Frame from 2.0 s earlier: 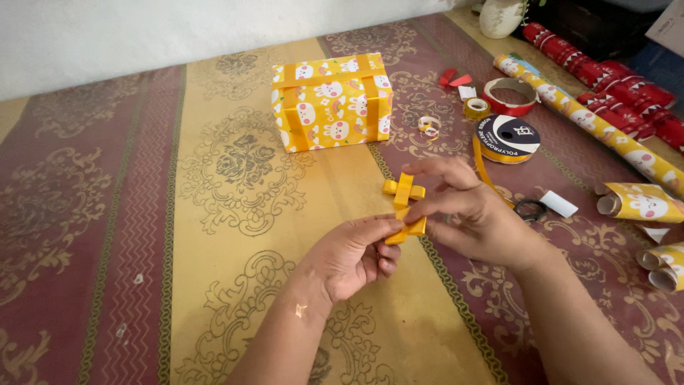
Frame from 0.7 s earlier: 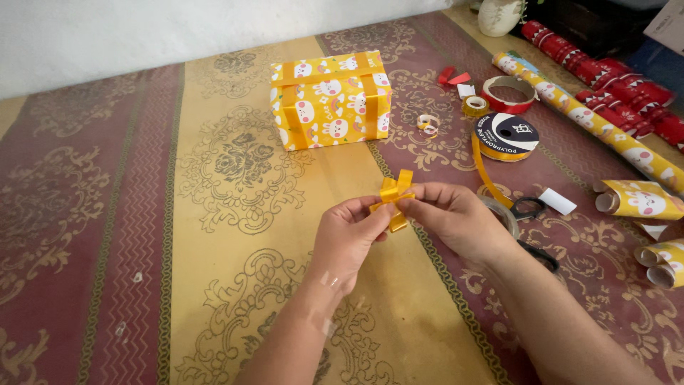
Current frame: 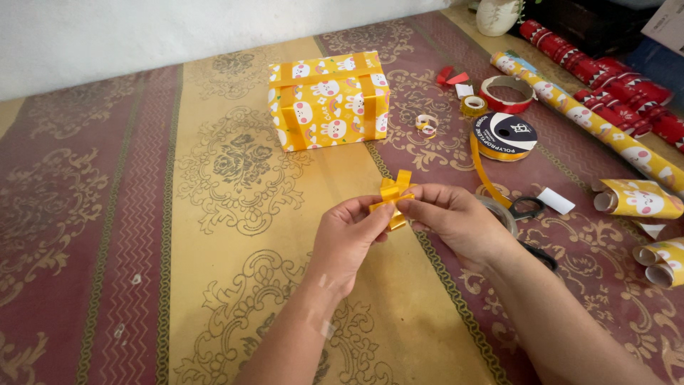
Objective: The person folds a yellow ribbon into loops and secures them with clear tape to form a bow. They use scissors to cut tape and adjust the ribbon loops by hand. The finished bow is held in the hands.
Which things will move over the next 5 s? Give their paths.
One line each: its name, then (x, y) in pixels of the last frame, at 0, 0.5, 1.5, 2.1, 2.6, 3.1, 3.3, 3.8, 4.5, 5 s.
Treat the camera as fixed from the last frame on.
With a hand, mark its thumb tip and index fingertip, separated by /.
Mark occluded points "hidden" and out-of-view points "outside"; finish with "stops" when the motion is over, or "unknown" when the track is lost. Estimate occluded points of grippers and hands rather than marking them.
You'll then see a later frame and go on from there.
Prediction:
yellow looped ribbon bow: (391, 203) (391, 202) (332, 179) (352, 184) (350, 187) (370, 195) (378, 198) (381, 199) (386, 198) (389, 198)
piece of clear tape: (328, 282) (328, 282) (328, 282) (328, 282) (329, 278) (385, 204) (388, 197) hidden hidden hidden
left hand: (388, 207)/(391, 204) (388, 209)/(390, 207) (326, 183)/(328, 182) (344, 186)/(344, 184) (344, 191)/(345, 188) (360, 199)/(362, 197) (368, 202)/(370, 200) (375, 206)/(378, 202) (384, 207)/(386, 204) (387, 210)/(390, 203)
right hand: (407, 206)/(398, 205) (407, 207)/(396, 206) (331, 311)/(329, 319) (368, 257)/(366, 258) (347, 283)/(357, 288) (403, 207)/(390, 214) (407, 204)/(396, 208) (399, 208)/(392, 209) (397, 200)/(391, 215) (398, 196)/(392, 213)

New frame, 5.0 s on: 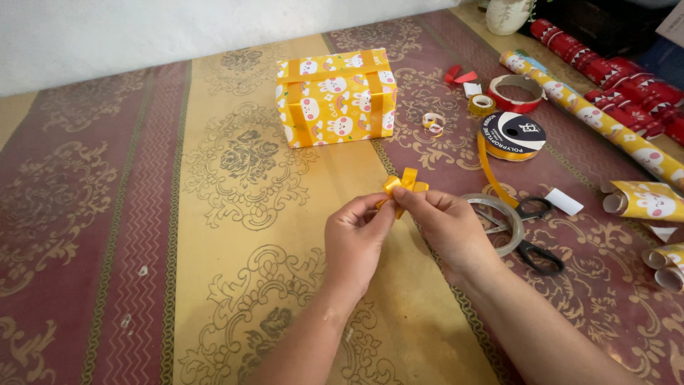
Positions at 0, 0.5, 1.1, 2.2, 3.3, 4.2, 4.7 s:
yellow looped ribbon bow: (393, 194) (395, 192) (389, 191) (385, 191) (380, 205) (399, 207) (347, 180)
left hand: (391, 205)/(395, 199) (394, 207)/(398, 198) (384, 199)/(387, 195) (376, 197)/(378, 193) (362, 190)/(371, 191) (400, 207)/(403, 208) (341, 184)/(344, 181)
right hand: (403, 192)/(397, 209) (407, 189)/(397, 202) (411, 198)/(397, 205) (395, 199)/(391, 209) (391, 213)/(386, 210) (410, 191)/(402, 193) (370, 255)/(363, 260)

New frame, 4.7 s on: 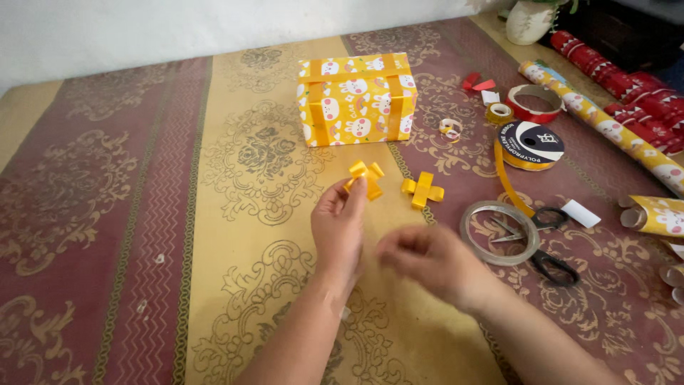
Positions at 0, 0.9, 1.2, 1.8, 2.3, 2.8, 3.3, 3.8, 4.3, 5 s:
yellow looped ribbon bow: (366, 180) (359, 178) (383, 186) (404, 190) (407, 193) stops
piece of clear tape: (340, 310) (359, 294) (414, 197) (430, 177) (419, 188) hidden hidden hidden hidden hidden
left hand: (360, 183)/(362, 181) (356, 182)/(356, 181) (378, 191)/(377, 186) (397, 195)/(399, 191) (397, 193)/(404, 189) (402, 196)/(412, 190) (404, 199)/(413, 192) (411, 202)/(421, 194) (404, 193)/(414, 190) (397, 192)/(408, 189)
right hand: (386, 255)/(378, 260) (385, 297)/(388, 305) (433, 197)/(424, 207) (445, 183)/(435, 190) (431, 193)/(423, 200) (424, 198)/(425, 203) (422, 197)/(423, 204) (420, 199)/(430, 209) (418, 201)/(425, 209) (423, 198)/(430, 182)

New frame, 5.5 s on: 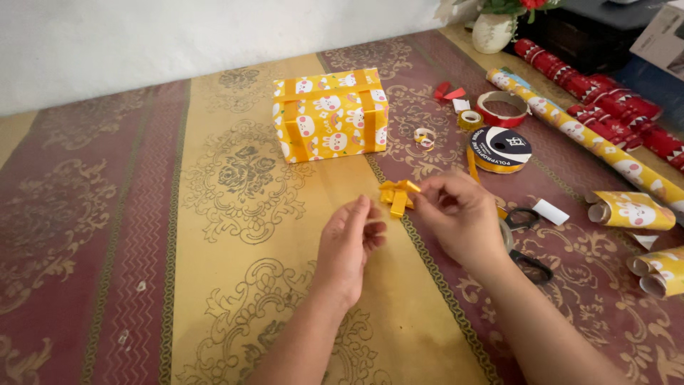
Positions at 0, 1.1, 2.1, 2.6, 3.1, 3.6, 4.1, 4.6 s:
yellow looped ribbon bow: (401, 196) (356, 203) (368, 204) (376, 208) (372, 210) (375, 215) (383, 217) (385, 219)
yellow looped ribbon bow: (388, 194) (392, 175) (382, 193) (382, 197) (374, 200) (378, 204) (385, 207) (390, 208)
left hand: (360, 200)/(375, 203) (345, 208)/(356, 202) (370, 211)/(375, 205) (377, 217)/(356, 194) (373, 213)/(370, 202) (371, 212)/(373, 209) (376, 215)/(379, 207) (382, 223)/(383, 210)
right hand: (418, 201)/(421, 191) (413, 197)/(418, 174) (396, 221)/(395, 187) (403, 206)/(399, 211) (398, 207)/(395, 209) (398, 215)/(401, 215) (398, 219)/(393, 226) (400, 221)/(394, 222)

